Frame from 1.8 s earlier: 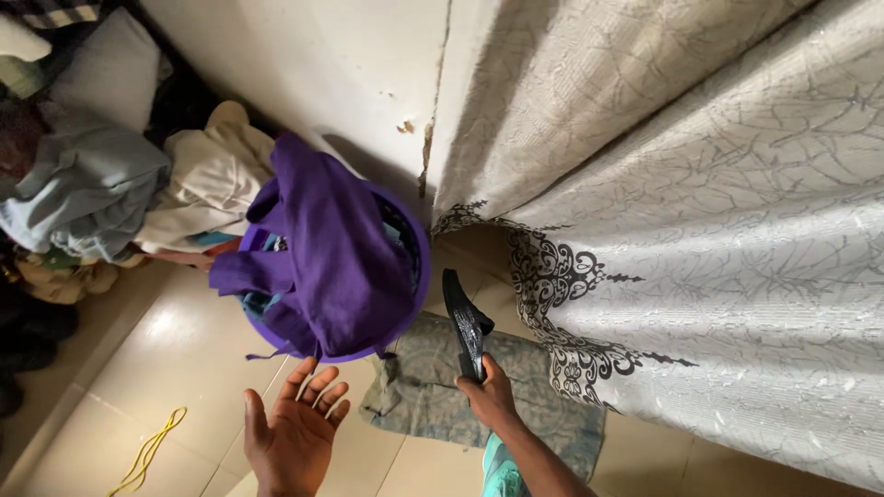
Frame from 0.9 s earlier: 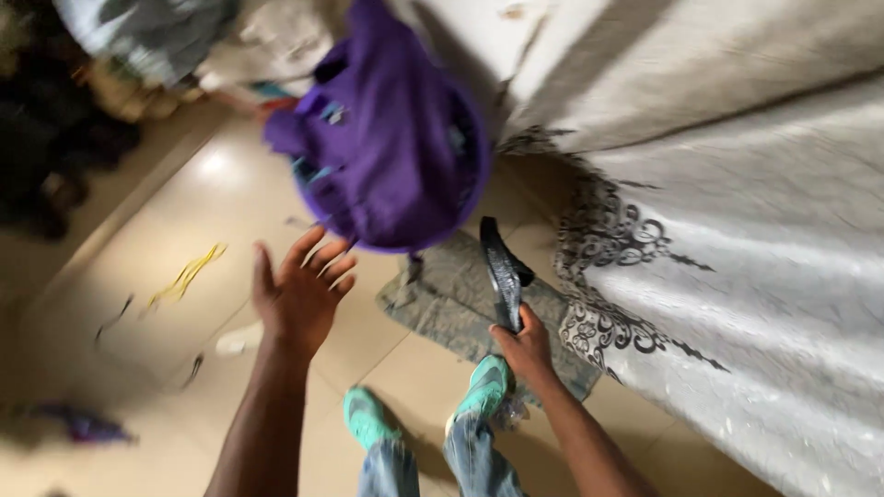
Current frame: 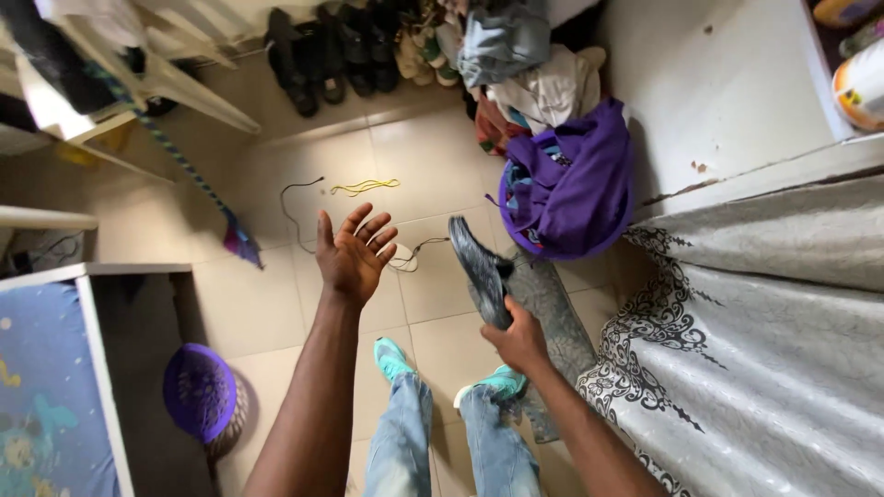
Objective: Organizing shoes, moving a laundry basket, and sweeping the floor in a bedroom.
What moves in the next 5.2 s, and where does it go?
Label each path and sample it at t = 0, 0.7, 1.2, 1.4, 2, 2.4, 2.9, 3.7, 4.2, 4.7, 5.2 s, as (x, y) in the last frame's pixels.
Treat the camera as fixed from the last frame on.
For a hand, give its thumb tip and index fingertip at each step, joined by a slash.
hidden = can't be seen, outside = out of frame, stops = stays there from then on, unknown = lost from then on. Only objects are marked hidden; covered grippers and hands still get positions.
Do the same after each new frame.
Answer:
black leather slip-on shoe: (481, 271) (294, 202) (188, 196) (223, 200) (234, 114) (216, 30) outside (296, 2) (332, 31) (352, 53) (324, 27)
left hand: (320, 213)/(369, 206) (274, 199)/(302, 198) (221, 223)/(217, 188) (207, 217)/(208, 187) (216, 137)/(225, 111) (112, 43)/(158, 48) outside/(57, 21) (94, 32)/(142, 34) (224, 47)/(256, 48) (270, 60)/(297, 64) (239, 57)/(271, 55)
right hand: (483, 327)/(494, 311) (322, 277)/(350, 253) (203, 283)/(223, 255) (247, 222)/(280, 200) (285, 180)/(294, 178) (274, 92)/(281, 86) (269, 46)/(278, 40) (329, 62)/(335, 50) (360, 73)/(363, 64) (377, 92)/(380, 80) (366, 49)/(365, 51)

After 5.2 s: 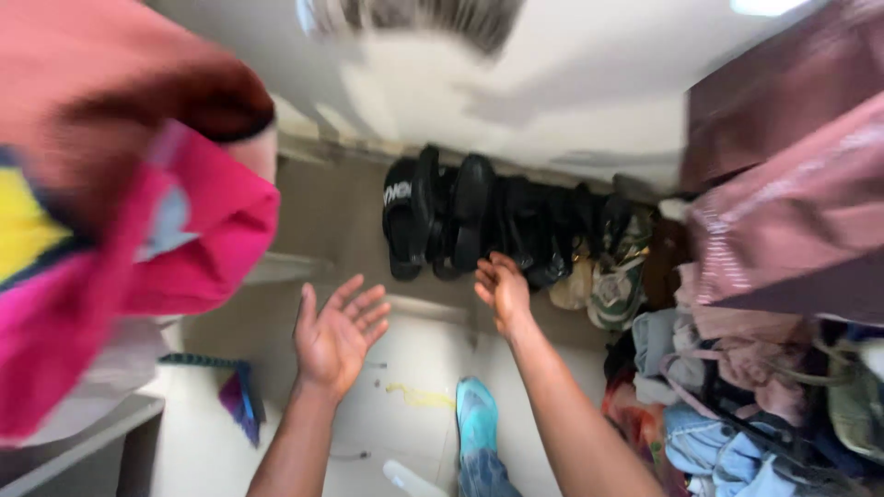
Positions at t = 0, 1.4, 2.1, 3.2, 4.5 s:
right hand: (498, 265)/(492, 254) outside unknown

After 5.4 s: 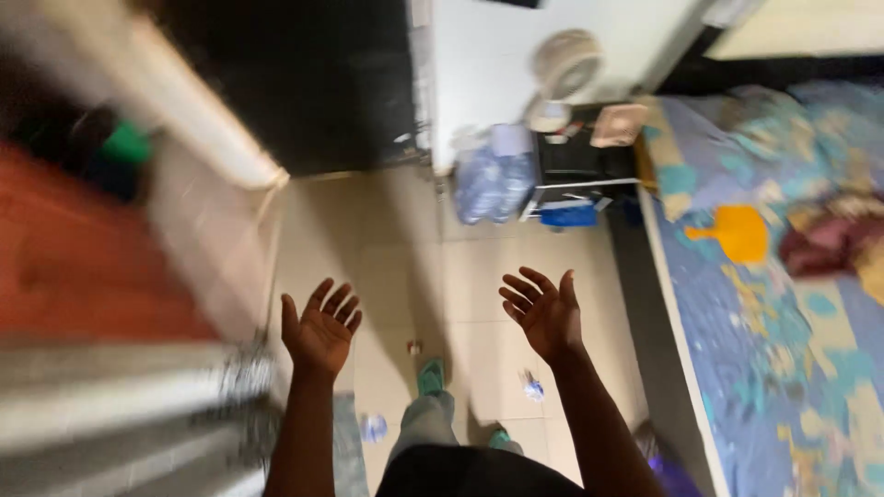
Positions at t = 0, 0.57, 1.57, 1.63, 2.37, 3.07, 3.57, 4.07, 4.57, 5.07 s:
purple perforated basket lid: (671, 478) (671, 478) (671, 478) (671, 478) (671, 478) (671, 478) outside outside outside outside
left hand: (285, 299)/(332, 284) (492, 265)/(528, 287) outside outside (850, 490)/outside (674, 482)/(669, 478) (632, 455)/(620, 448) (623, 474)/(621, 471) outside outside
right hand: (575, 273)/(522, 273) outside/(663, 458) outside outside outside outside outside outside outside outside

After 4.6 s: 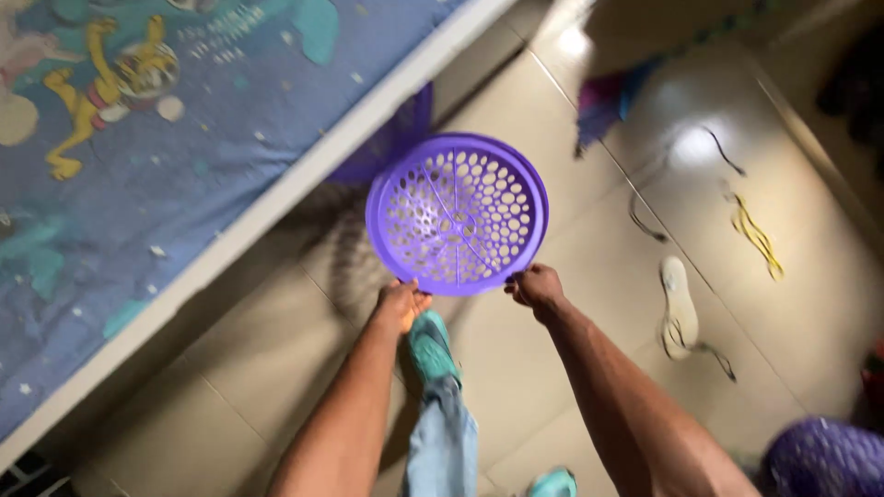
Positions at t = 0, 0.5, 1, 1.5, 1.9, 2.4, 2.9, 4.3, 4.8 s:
purple perforated basket lid: (457, 214) (533, 298) (645, 397) outside hidden hidden hidden outside outside
left hand: (415, 282)/(418, 278) (466, 340)/(470, 335) (509, 425)/(517, 421) (630, 428)/(588, 394) (240, 106)/(340, 148) unknown
right hand: (517, 271)/(511, 272) (588, 377)/(584, 386) outside outside unknown

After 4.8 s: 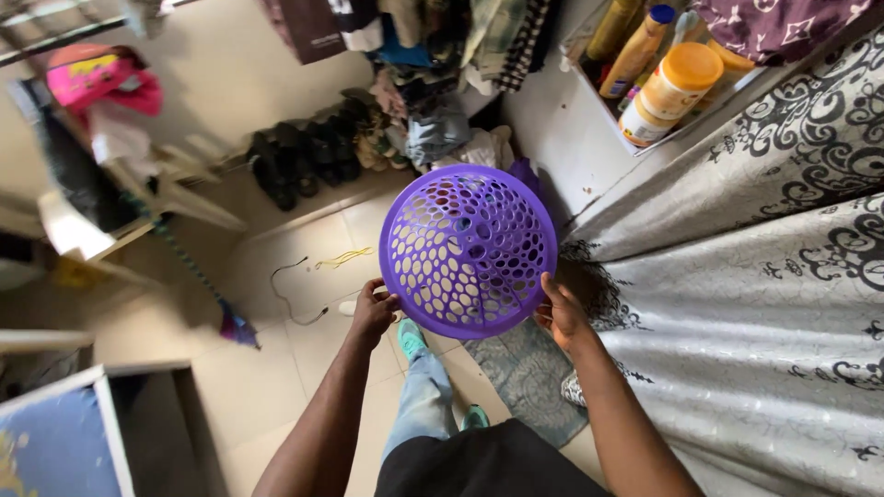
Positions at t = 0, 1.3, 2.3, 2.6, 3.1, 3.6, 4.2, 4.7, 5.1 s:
purple perforated basket lid: (468, 251) (481, 212) (497, 223) (496, 215) (433, 237) (440, 250) (474, 238) (498, 218) (497, 223)
purple garment: (526, 177) (526, 177) (526, 177) (526, 177) (507, 243) (508, 252) (516, 205) (523, 172) (523, 172)
left hand: (396, 295)/(389, 283) (431, 262)/(424, 255) (455, 257)/(446, 250) (452, 257)/(445, 248) (399, 265)/(408, 260) (413, 273)/(419, 270) (429, 263)/(436, 261) (441, 254)/(447, 256) (450, 242)/(448, 242)
right hand: (546, 276)/(535, 282) (517, 227)/(528, 232) (536, 244)/(544, 248) (546, 206)/(544, 211) (489, 204)/(501, 174) (491, 208)/(504, 199) (500, 199)/(510, 197) (548, 189)/(536, 193) (547, 219)/(549, 221)

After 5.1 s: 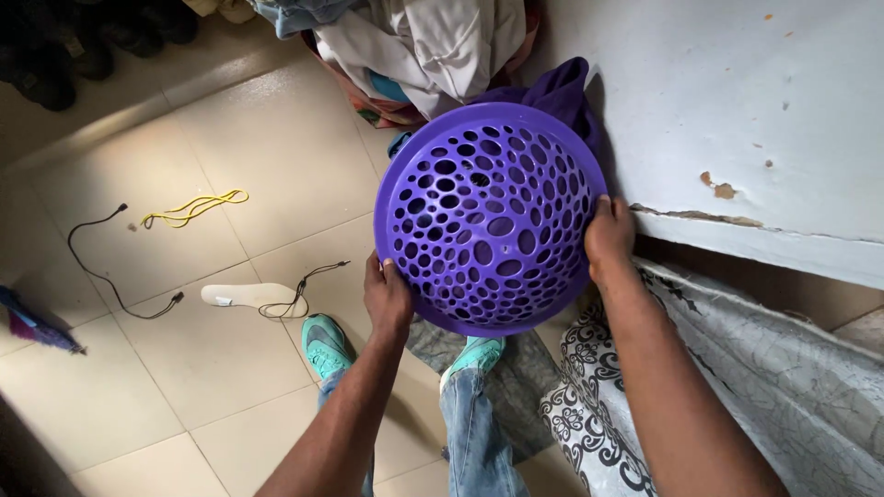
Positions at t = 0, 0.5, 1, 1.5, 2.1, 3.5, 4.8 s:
purple perforated basket lid: (492, 218) (497, 213) (492, 188) (505, 209) stops
left hand: (386, 260)/(385, 248) (393, 241)/(405, 249) (394, 209)/(403, 229) (348, 234)/(358, 238) (152, 289)/(261, 236) unknown
right hand: (602, 196)/(604, 192) (611, 199)/(612, 203) (614, 177)/(610, 199) (604, 259)/(603, 256) (708, 233)/(620, 224) outside unknown

